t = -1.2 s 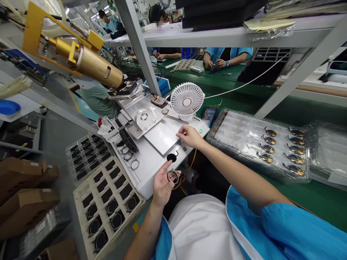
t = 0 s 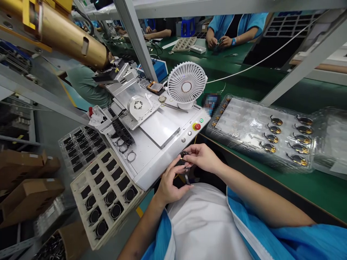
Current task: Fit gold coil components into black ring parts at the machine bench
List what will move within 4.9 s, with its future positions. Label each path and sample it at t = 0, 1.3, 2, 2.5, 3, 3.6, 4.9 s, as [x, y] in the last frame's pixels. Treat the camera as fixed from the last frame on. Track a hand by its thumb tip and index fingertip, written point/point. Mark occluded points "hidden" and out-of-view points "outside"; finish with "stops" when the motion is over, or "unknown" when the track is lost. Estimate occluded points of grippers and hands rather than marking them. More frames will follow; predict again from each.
black ring part: [187, 176] [177, 172] [178, 171] [178, 170] [179, 170] [163, 169] [205, 157]
black disc with gold coil: [184, 155] [178, 172] [178, 171] [178, 170] [179, 170] [163, 169] [205, 157]
left hand: [190, 186]/[185, 165] [181, 182]/[173, 164] [180, 182]/[172, 164] [178, 180]/[171, 163] [180, 180]/[172, 165] [166, 173]/[160, 161] [189, 177]/[181, 159]
right hand: [180, 159]/[182, 157] [177, 173]/[182, 164] [176, 172]/[182, 162] [176, 172]/[181, 161] [172, 172]/[184, 169] [174, 129]/[183, 129] [209, 160]/[215, 158]

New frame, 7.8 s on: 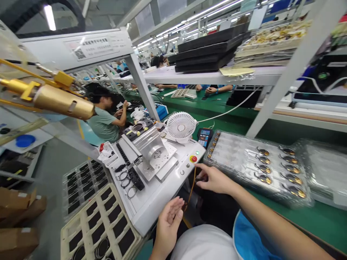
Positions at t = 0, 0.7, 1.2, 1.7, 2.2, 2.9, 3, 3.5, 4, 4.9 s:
black ring part: [200, 177] [187, 205] [184, 206] [192, 214] [180, 219] [171, 214] [171, 214] [189, 217] [188, 212] [178, 207]
black disc with gold coil: [264, 152] [264, 152] [262, 149] [209, 171] [182, 193] [170, 193] [170, 193] [181, 185] [185, 191] [178, 207]
left hand: [181, 211]/[180, 199] [189, 208]/[184, 195] [186, 208]/[182, 198] [196, 227]/[191, 196] [180, 233]/[178, 193] [170, 224]/[170, 195] [171, 225]/[169, 195] [198, 227]/[185, 193] [191, 224]/[187, 200] [182, 221]/[172, 199]
right hand: [196, 185]/[191, 167] [260, 147]/[259, 147] [266, 154]/[260, 149] [208, 177]/[200, 164] [184, 193]/[182, 197] [176, 158]/[179, 156] [178, 158]/[181, 152] [178, 186]/[177, 184] [182, 197]/[184, 192] [177, 210]/[183, 199]

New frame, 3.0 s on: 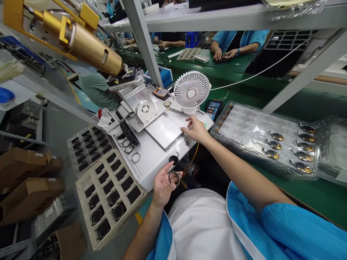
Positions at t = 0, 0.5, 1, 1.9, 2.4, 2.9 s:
black ring part: [174, 178] [191, 181] [189, 178] [181, 173] stops
black disc with gold coil: [173, 160] [185, 155] [190, 160] [182, 173] stops
left hand: [174, 187]/[172, 163] [198, 189]/[188, 162] [191, 186]/[190, 168] [185, 184]/[175, 166] stops
right hand: [183, 128]/[186, 123] [183, 155]/[180, 153] [186, 164]/[187, 161] [181, 175]/[187, 167] [180, 174]/[186, 166] [177, 173]/[188, 172]

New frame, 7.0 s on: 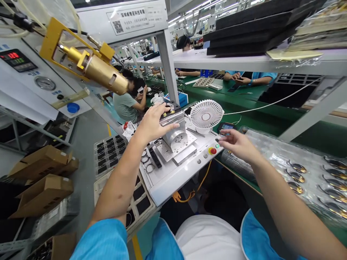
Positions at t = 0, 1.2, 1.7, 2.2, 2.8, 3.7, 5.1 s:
black ring part: [221, 139] [205, 188] [198, 192] [208, 203] [195, 200] [184, 195] [193, 187]
black disc with gold coil: [299, 168] [299, 168] [299, 166] [244, 171] [196, 180] [184, 172] [201, 183]
left hand: [180, 127]/[171, 110] [206, 192]/[203, 180] [201, 197]/[197, 186] [215, 219]/[210, 192] [197, 211]/[195, 181] [186, 202]/[181, 177] [195, 197]/[189, 179]
right hand: [217, 142]/[217, 133] [206, 204]/[203, 177] [301, 170]/[301, 171] [246, 172]/[241, 162] [197, 180]/[190, 175] [196, 148]/[200, 141] [195, 187]/[201, 186]

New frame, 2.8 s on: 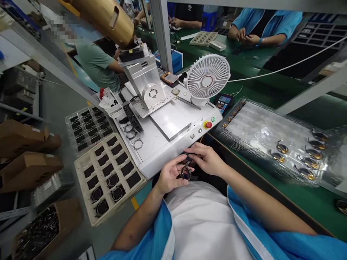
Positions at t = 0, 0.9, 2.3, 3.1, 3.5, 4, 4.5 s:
black ring part: [185, 174] [175, 170] [184, 162] [183, 165] [183, 165] [174, 155] [179, 156]
black disc with gold coil: [189, 157] [176, 150] [195, 160] [190, 165] [189, 165] [178, 154] [181, 155]
left hand: [188, 184]/[186, 156] [177, 177]/[172, 153] [186, 172]/[180, 155] [185, 176]/[178, 157] [186, 174]/[178, 159] [177, 161]/[173, 149] [185, 162]/[173, 145]
right hand: [189, 155]/[182, 151] [190, 122]/[194, 114] [187, 163]/[193, 162] [182, 167]/[188, 158] [179, 167]/[189, 166] [179, 132]/[188, 133] [180, 145]/[189, 147]

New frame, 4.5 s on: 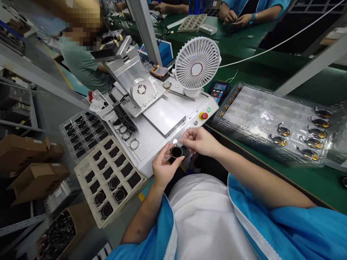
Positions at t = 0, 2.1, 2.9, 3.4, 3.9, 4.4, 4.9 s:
black ring part: hidden [134, 56] [180, 53] [208, 122] [206, 124] [206, 122] [189, 153]
black ring part: [114, 183] [106, 184] [125, 55] [127, 47] [127, 47] hidden hidden
left hand: [183, 157]/[169, 142] [113, 177]/[115, 175] [141, 60]/[138, 61] [153, 93]/[139, 57] [177, 158]/[175, 150] [184, 158]/[183, 150] [194, 156]/[190, 145]
right hand: [174, 141]/[185, 142] [201, 70]/[203, 67] [178, 64]/[180, 47] [206, 128]/[209, 112] [205, 128]/[210, 111] [201, 130]/[206, 114] [190, 165]/[191, 143]

